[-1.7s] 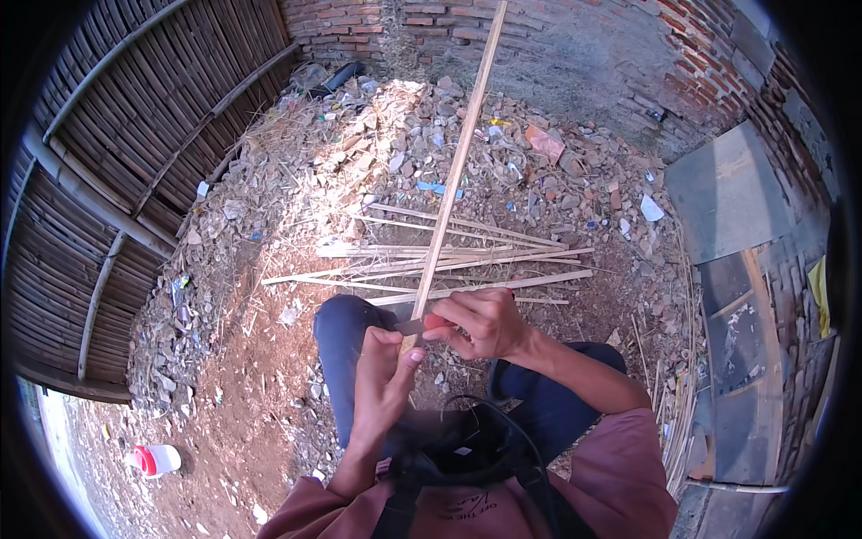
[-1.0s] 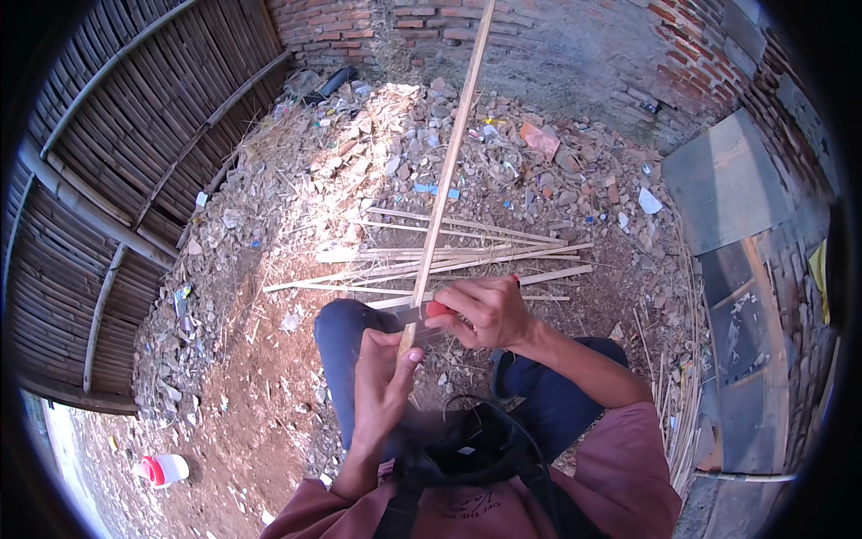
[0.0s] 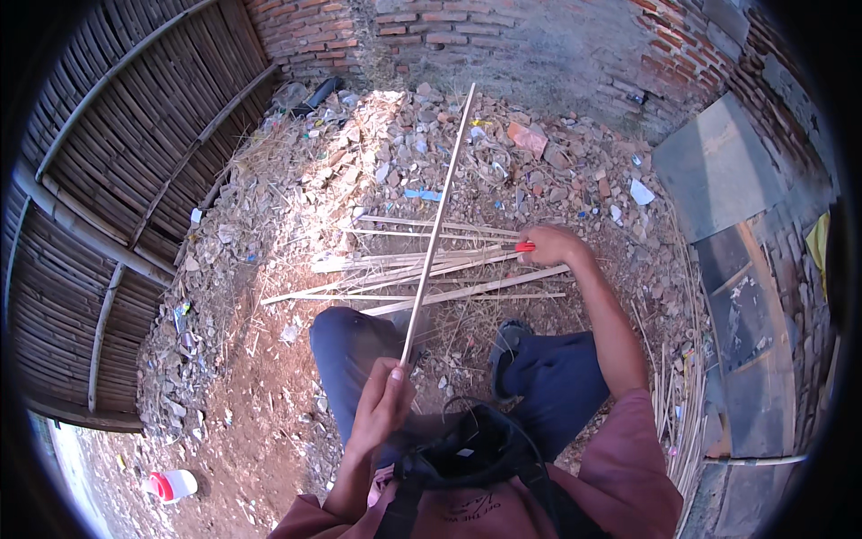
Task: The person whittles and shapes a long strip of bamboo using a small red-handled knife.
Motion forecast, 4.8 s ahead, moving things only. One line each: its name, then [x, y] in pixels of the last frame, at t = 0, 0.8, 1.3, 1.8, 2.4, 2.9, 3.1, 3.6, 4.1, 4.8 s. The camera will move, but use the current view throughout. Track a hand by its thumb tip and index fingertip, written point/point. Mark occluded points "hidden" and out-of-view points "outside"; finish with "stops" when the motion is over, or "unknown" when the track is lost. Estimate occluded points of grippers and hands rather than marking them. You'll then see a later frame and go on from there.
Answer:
long bamboo strip: [434, 243] [464, 239] [447, 241] [428, 227] [412, 230] [407, 231] [405, 228] [405, 223] [428, 228] [417, 233]
red-handled utility knife: [524, 247] [522, 214] [555, 190] [456, 288] [424, 338] [421, 334] [419, 331] [418, 321] [502, 216] [421, 335]
left hand: [398, 368]/[406, 374] [410, 361]/[429, 371] [406, 365]/[419, 370] [427, 359]/[414, 353] [430, 354]/[422, 337] [424, 342]/[419, 335] [419, 341]/[413, 336] [417, 331]/[409, 334] [423, 354]/[406, 370] [425, 346]/[416, 342]
right hand: [517, 253]/[526, 244] [503, 201]/[496, 208] [535, 193]/[551, 166] [440, 308]/[449, 282] [420, 351]/[424, 330] [419, 348]/[421, 327] [417, 343]/[421, 326] [416, 333]/[422, 319] [489, 220]/[493, 217] [418, 350]/[421, 328]

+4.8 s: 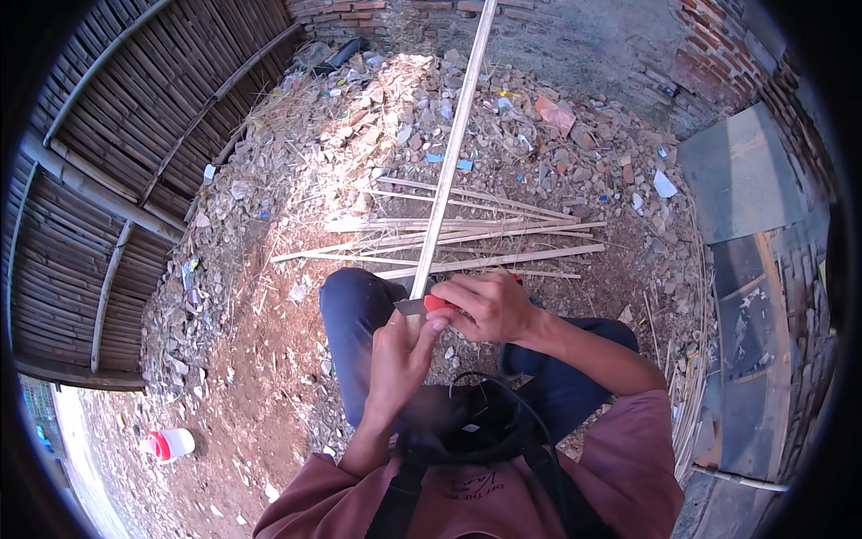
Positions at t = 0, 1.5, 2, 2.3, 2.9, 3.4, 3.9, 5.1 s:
long bamboo strip: [442, 195] [467, 224] [471, 219] [500, 210] [517, 208] [460, 195] stops
red-handled utility knife: [438, 303] [524, 154] [551, 172] [545, 191] [575, 180] [468, 285] [453, 306] [452, 299]
left hand: [441, 315]/[431, 311] [431, 367]/[415, 371] [417, 356]/[416, 375] [423, 352]/[437, 379] [431, 345]/[446, 350] [415, 323]/[418, 346] [446, 333]/[448, 337] [436, 328]/[425, 326]
right hand: [433, 318]/[438, 295] [512, 156]/[517, 155] [539, 140]/[514, 140] [521, 178]/[501, 171] [552, 158]/[536, 154] [454, 301]/[467, 275] [444, 323]/[450, 300] [441, 316]/[446, 289]

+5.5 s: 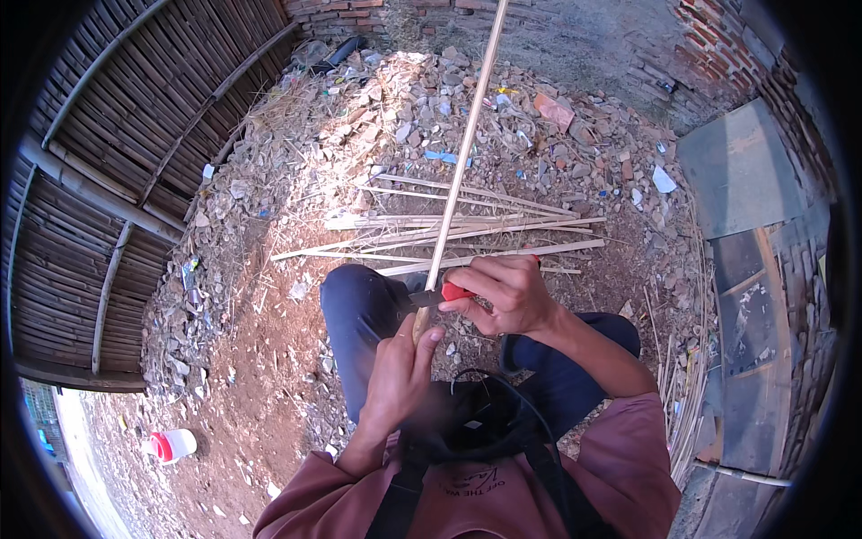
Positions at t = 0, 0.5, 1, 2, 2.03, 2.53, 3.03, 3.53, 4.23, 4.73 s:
long bamboo strip: [454, 191] [460, 202] [458, 213] [458, 221] [458, 215] [514, 211] [531, 208] [484, 191] [469, 191] [465, 191]
red-handled utility knife: [455, 292] [487, 239] [503, 196] [574, 105] [575, 104] [559, 193] [582, 184] [564, 196] [460, 300] [458, 298]
left hand: [437, 324]/[429, 322] [439, 337]/[429, 349] [432, 356]/[420, 367] [417, 372]/[411, 377] [415, 367]/[408, 376] [446, 342]/[430, 350] [454, 323]/[458, 330] [441, 319]/[441, 336] [457, 319]/[444, 311] [454, 316]/[438, 313]
right hand: [444, 308]/[452, 284] [468, 251]/[479, 233] [486, 207]/[494, 193] [563, 92]/[570, 103] [563, 97]/[571, 109] [544, 169]/[517, 161] [558, 166]/[541, 162] [570, 192]/[545, 184] [451, 316]/[457, 291] [450, 311]/[456, 292]

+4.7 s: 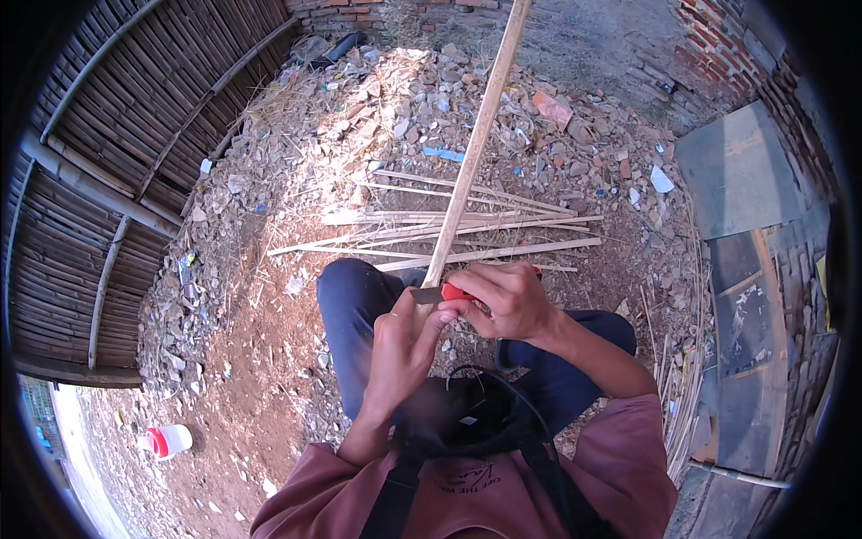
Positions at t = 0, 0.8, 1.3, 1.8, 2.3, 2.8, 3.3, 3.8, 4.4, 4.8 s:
long bamboo strip: [462, 186] [461, 181] [462, 186] [470, 196] [474, 213] [470, 238] [460, 238] [469, 207] [492, 207] [490, 207]
red-handled utility knife: [454, 292] [454, 285] [470, 260] [495, 224] [526, 177] [550, 125] [589, 132] [492, 273] [455, 313] [459, 313]
left hand: [450, 311]/[434, 308] [450, 300]/[445, 297] [438, 307]/[432, 315] [435, 328]/[426, 341] [427, 356]/[420, 367] [420, 379]/[411, 388] [408, 372]/[399, 384] [424, 332]/[434, 323] [416, 320]/[432, 324] [423, 326]/[438, 324]
right hand: [445, 306]/[452, 287] [447, 295]/[453, 281] [455, 274]/[467, 257] [479, 230]/[489, 219] [509, 181]/[514, 173] [538, 125]/[538, 123] [584, 126]/[587, 138] [477, 287]/[485, 266] [445, 329]/[454, 302] [450, 328]/[459, 301]

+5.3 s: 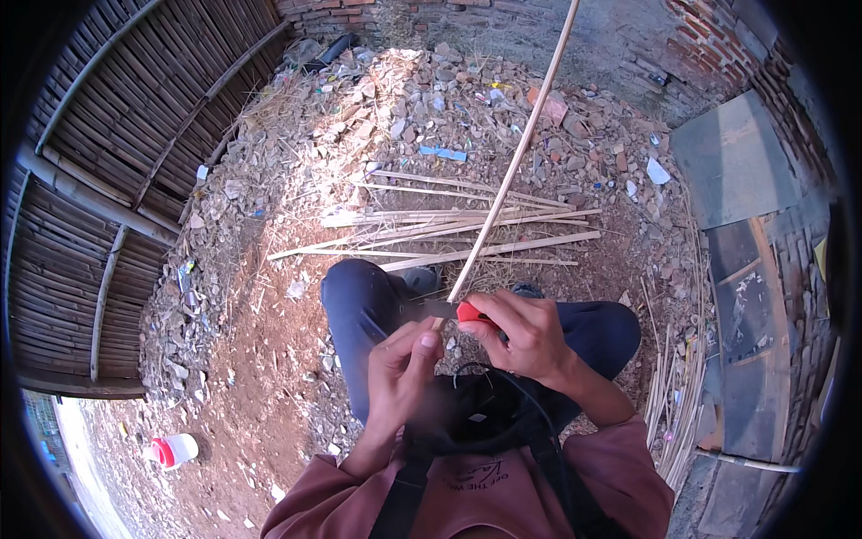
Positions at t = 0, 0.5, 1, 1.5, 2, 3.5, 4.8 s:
long bamboo strip: [498, 202] [500, 200] [510, 213] [498, 209] [483, 202] [500, 208] [521, 195]
red-handled utility knife: [470, 313] [472, 310] [524, 249] [541, 200] [546, 141] [590, 176] [499, 302]
left hand: [429, 330]/[447, 327] [429, 336]/[442, 316] [428, 350]/[441, 334] [422, 357]/[431, 342] [413, 353]/[423, 339] [400, 354]/[427, 362] [459, 321]/[469, 313]
right hand: [464, 325]/[469, 299] [463, 324]/[470, 295] [513, 259]/[521, 238] [535, 207]/[537, 193] [537, 149]/[539, 137] [583, 151]/[545, 142] [483, 317]/[495, 291]

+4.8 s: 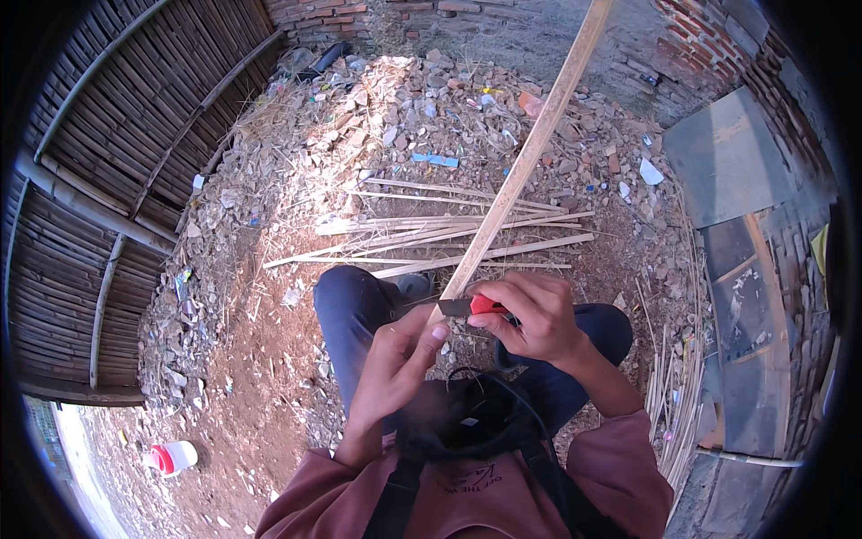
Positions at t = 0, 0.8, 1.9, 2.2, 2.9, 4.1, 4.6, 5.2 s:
long bamboo strip: [504, 199] [492, 203] [493, 203] [493, 203] [493, 202] [495, 198] [491, 230] [491, 246]
red-handled utility knife: [483, 306] [464, 315] [464, 321] [463, 321] [462, 315] [470, 305] [531, 228] [586, 123]
left hand: [444, 325]/[455, 317] [446, 323]/[447, 321] [451, 326]/[444, 322] [447, 324]/[447, 327] [444, 320]/[445, 320] [442, 320]/[439, 324] [441, 338]/[428, 357] [426, 363]/[418, 380]
right hand: [468, 321]/[479, 294] [455, 330]/[460, 301] [455, 335]/[462, 305] [453, 336]/[458, 305] [454, 329]/[461, 300] [463, 313]/[470, 286] [516, 235]/[524, 216] [582, 119]/[580, 115]

